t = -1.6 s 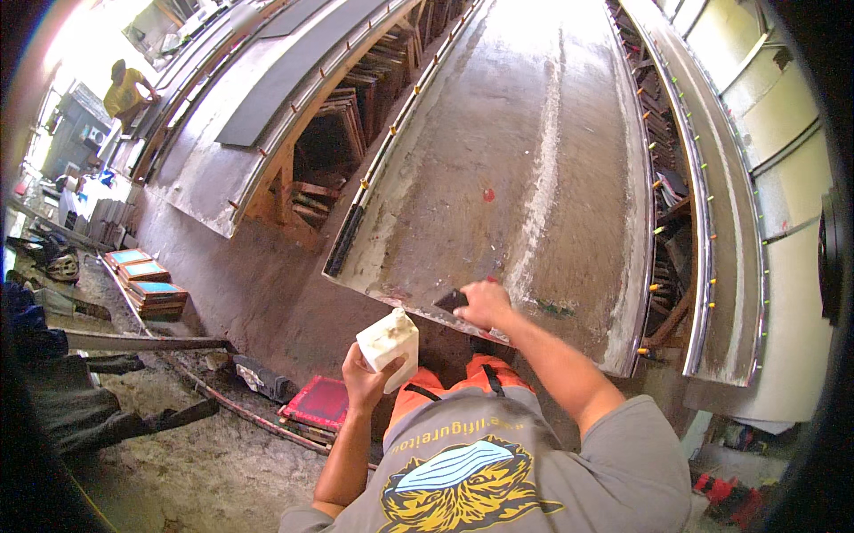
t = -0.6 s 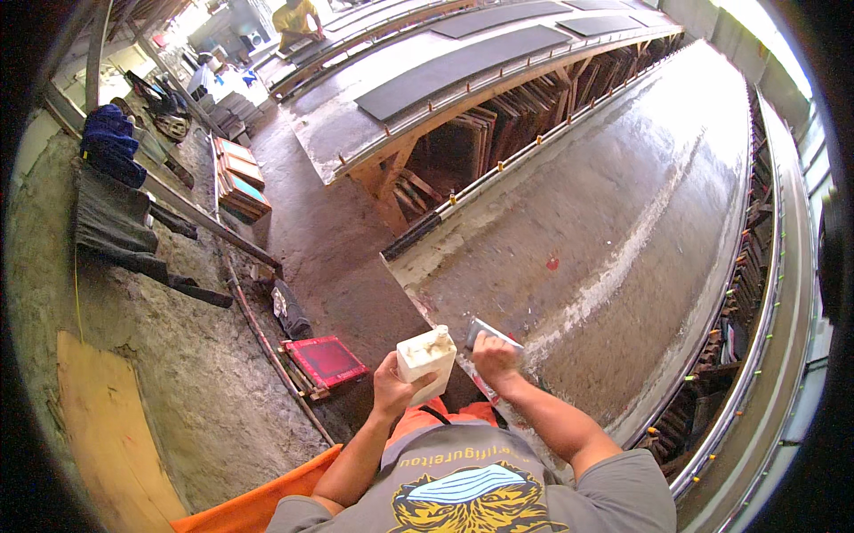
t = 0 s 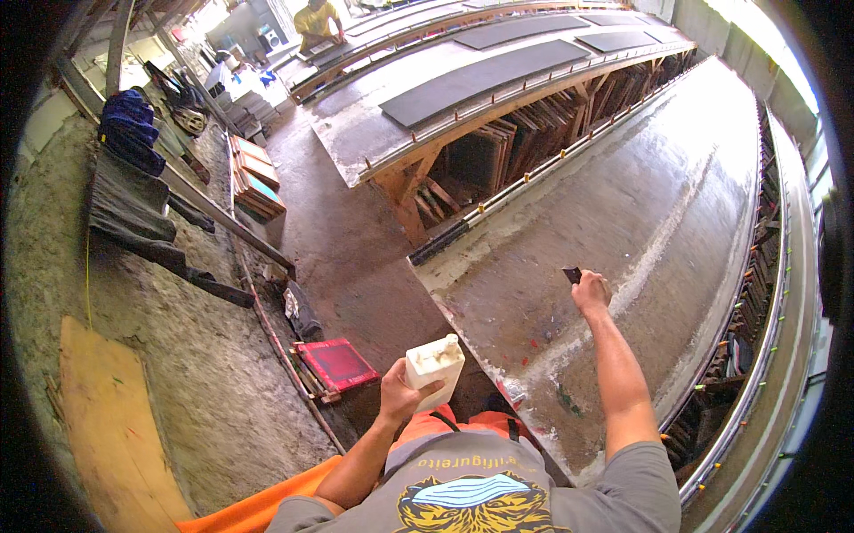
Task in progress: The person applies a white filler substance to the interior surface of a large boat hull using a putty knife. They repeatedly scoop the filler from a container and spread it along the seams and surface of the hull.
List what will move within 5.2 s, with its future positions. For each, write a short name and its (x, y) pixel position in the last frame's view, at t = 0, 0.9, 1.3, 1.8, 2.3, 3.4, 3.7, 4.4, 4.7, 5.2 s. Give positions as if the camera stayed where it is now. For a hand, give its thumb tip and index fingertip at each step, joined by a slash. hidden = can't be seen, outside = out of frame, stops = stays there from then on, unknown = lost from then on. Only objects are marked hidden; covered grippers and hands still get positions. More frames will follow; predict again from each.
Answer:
white plastic jug: (435, 368) (422, 351) (439, 358) (453, 345) (473, 361) (472, 393) (473, 404) (431, 391) (419, 371) (422, 346)
flat black scraper: (572, 276) (579, 288) (533, 317) (528, 357) (516, 334) (554, 317) (501, 333) (479, 324) (487, 332) (467, 327)
left hand: (440, 382)/(425, 363) (426, 365)/(418, 341) (442, 374)/(436, 347) (456, 361)/(458, 331) (471, 378)/(477, 349) (482, 407)/(468, 380) (479, 419)/(465, 394) (439, 406)/(423, 381) (426, 386)/(411, 362) (425, 361)/(416, 340)
right hand: (581, 283)/(583, 281) (580, 296)/(587, 290) (534, 332)/(536, 325) (536, 352)/(545, 362) (518, 333)/(528, 346) (536, 322)/(538, 322) (504, 342)/(510, 337) (486, 336)/(490, 336) (478, 342)/(483, 336) (454, 338)/(459, 331)

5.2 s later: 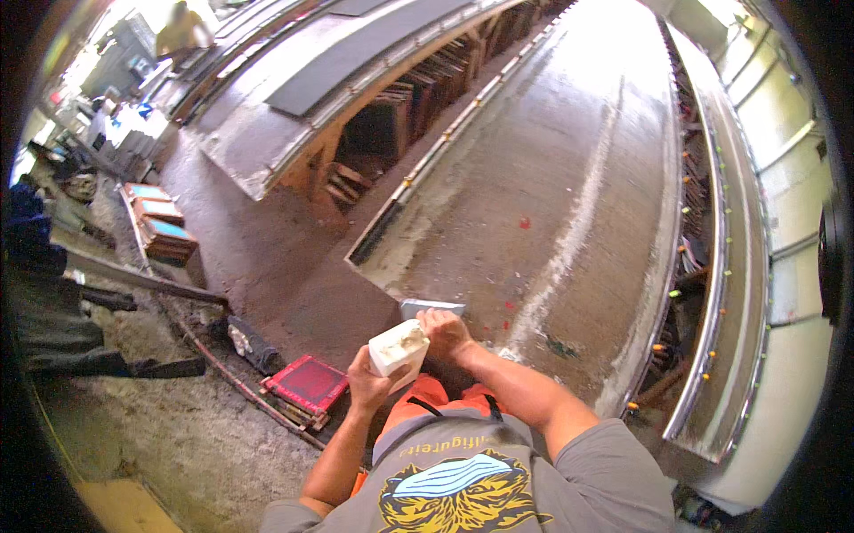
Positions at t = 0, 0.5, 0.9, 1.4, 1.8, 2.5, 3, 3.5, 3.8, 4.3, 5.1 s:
white plastic jug: (399, 350) (476, 375) (495, 394) (456, 394) (423, 381) (413, 354) (402, 344) (383, 340) (385, 340) (386, 344) (383, 348)
flat black scraper: (431, 310) (568, 311) (523, 280) (469, 329) (441, 322) (477, 261) (446, 236) (442, 268) (448, 229) (441, 288) (423, 286)
left hand: (410, 365)/(389, 346) (485, 391)/(465, 369) (507, 404)/(484, 386) (469, 405)/(444, 390) (438, 389)/(413, 378) (425, 369)/(401, 353) (412, 355)/(391, 340) (392, 354)/(370, 340) (395, 354)/(374, 338) (396, 356)/(376, 339) (392, 359)/(370, 346)
right hand: (423, 326)/(425, 317) (561, 320)/(566, 307) (536, 291)/(536, 285) (466, 336)/(468, 333) (454, 333)/(455, 328) (476, 258)/(477, 246) (452, 247)/(454, 241) (438, 280)/(434, 268) (450, 242)/(449, 230) (433, 286)/(439, 275) (435, 292)/(436, 279)

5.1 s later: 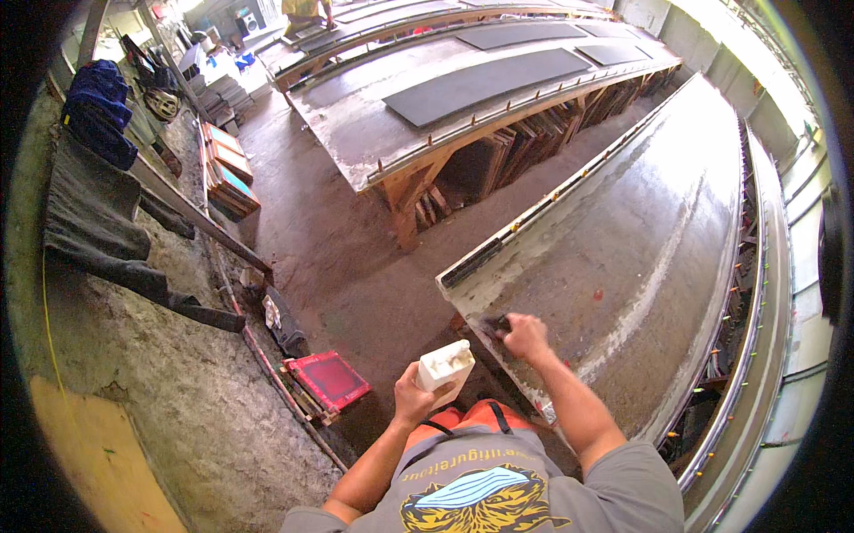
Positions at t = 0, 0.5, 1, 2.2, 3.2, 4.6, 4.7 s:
white plastic jug: (446, 370) (446, 377) (461, 372) (493, 365) (436, 380) (446, 304) (448, 304)
flat black scraper: (495, 325) (550, 266) (548, 287) (609, 281) (558, 329) (544, 327) (535, 332)
left hand: (452, 383)/(433, 365) (455, 391)/(435, 372) (472, 386)/(452, 365) (504, 380)/(485, 352) (443, 396)/(430, 368) (440, 318)/(447, 290) (441, 320)/(449, 292)
right hand: (505, 334)/(509, 322) (552, 277)/(555, 273) (547, 279)/(557, 273) (602, 285)/(605, 276) (555, 320)/(564, 314) (531, 325)/(541, 322) (520, 327)/(530, 323)

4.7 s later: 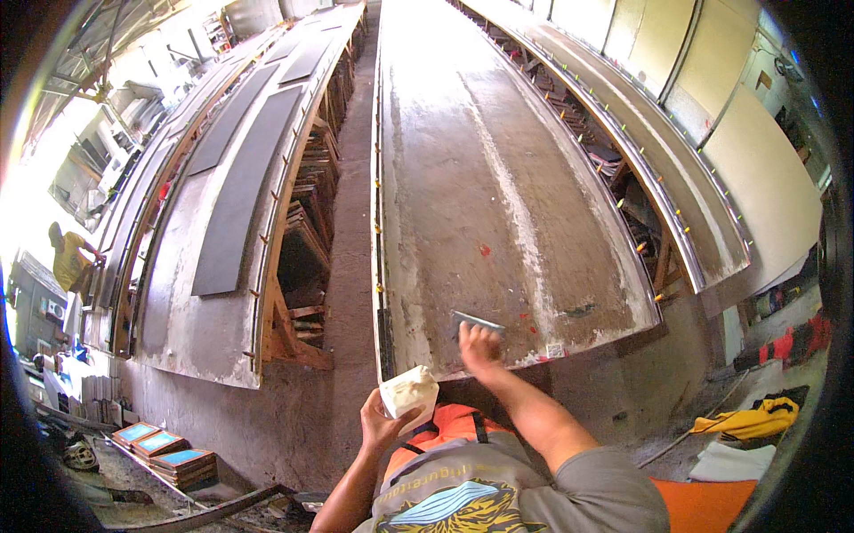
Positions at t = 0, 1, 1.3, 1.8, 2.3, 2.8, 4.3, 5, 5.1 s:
white plastic jug: (408, 396) (510, 353) (535, 343) (546, 340) (570, 350) (619, 324) (600, 235) (609, 296) (610, 310)
flat black scraper: (475, 326) (599, 284) (587, 275) (590, 283) (607, 284) (625, 255) (631, 236) (598, 226) (600, 248)
left hand: (419, 410)/(397, 387) (524, 361)/(497, 343) (549, 351)/(522, 335) (561, 346)/(534, 334) (584, 355)/(557, 349) (629, 330)/(605, 328) (609, 241)/(595, 233) (620, 301)/(600, 306) (621, 313)/(601, 317)
right hand: (463, 337)/(465, 326) (601, 273)/(607, 267) (587, 286)/(583, 274) (590, 293)/(584, 281) (615, 296)/(613, 282) (632, 263)/(631, 250) (636, 239)/(633, 233) (607, 233)/(602, 225) (603, 250)/(595, 243)

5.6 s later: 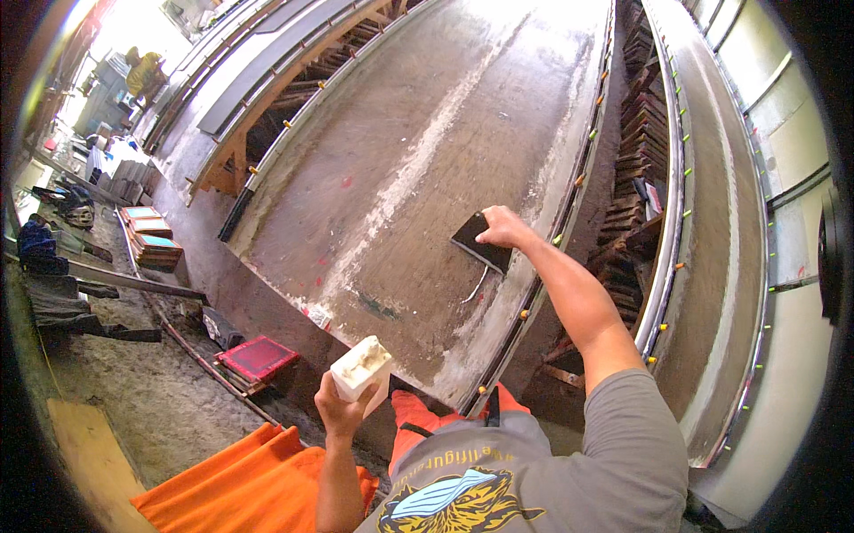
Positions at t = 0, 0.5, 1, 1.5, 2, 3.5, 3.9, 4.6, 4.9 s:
white plastic jug: (362, 373) (372, 368) (382, 376) (363, 398) (360, 404) (389, 399) (388, 407) (406, 430) (399, 438)
flat black scraper: (482, 243) (517, 200) (492, 246) (476, 260) (421, 331) (430, 315) (409, 354) (370, 327) (411, 358)
left hand: (376, 383)/(351, 368) (391, 380)/(360, 364) (396, 390)/(368, 371) (374, 411)/(352, 392) (372, 418)/(349, 396) (406, 406)/(376, 395) (404, 408)/(373, 410) (422, 425)/(394, 434) (414, 436)/(390, 444)
right hand: (480, 238)/(483, 225) (515, 195)/(517, 188) (483, 257)/(485, 253) (464, 277)/(467, 276) (419, 328)/(431, 316) (427, 308)/(433, 290) (408, 347)/(413, 330) (370, 333)/(358, 323) (404, 354)/(387, 346)

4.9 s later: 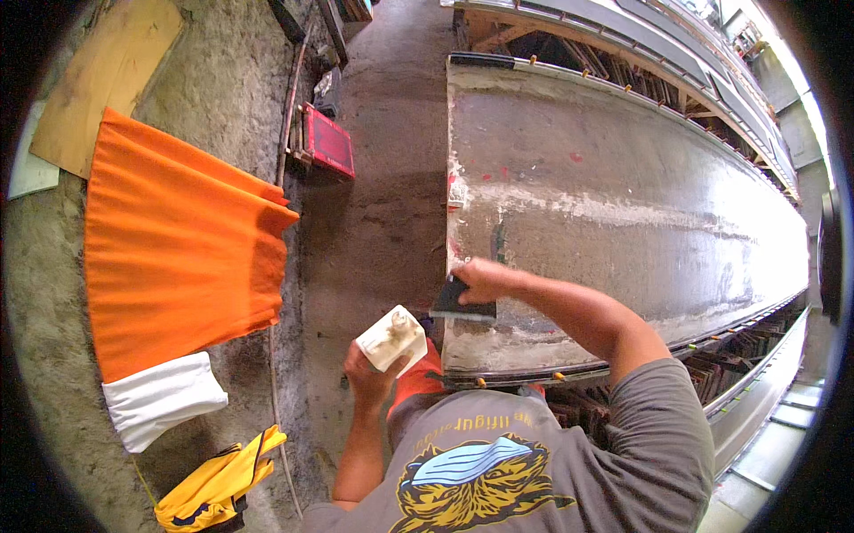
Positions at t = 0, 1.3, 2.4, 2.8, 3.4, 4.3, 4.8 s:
white plastic jug: (392, 340) (395, 292) (367, 225) (385, 203) (414, 154) (421, 139) (418, 145)
flat black scraper: (463, 300) (514, 292) (489, 265) (476, 263) (503, 207) (484, 294) (481, 258)
left hand: (408, 353)/(377, 334) (399, 312)/(389, 280) (357, 239)/(376, 212) (374, 222)/(392, 193) (400, 164)/(425, 149) (405, 148)/(437, 139) (404, 151)/(429, 141)
right hand: (464, 292)/(459, 271) (493, 293)/(500, 287) (486, 277)/(497, 279) (473, 246)/(488, 251) (490, 216)/(494, 222) (489, 277)/(494, 285) (482, 244)/(485, 249)

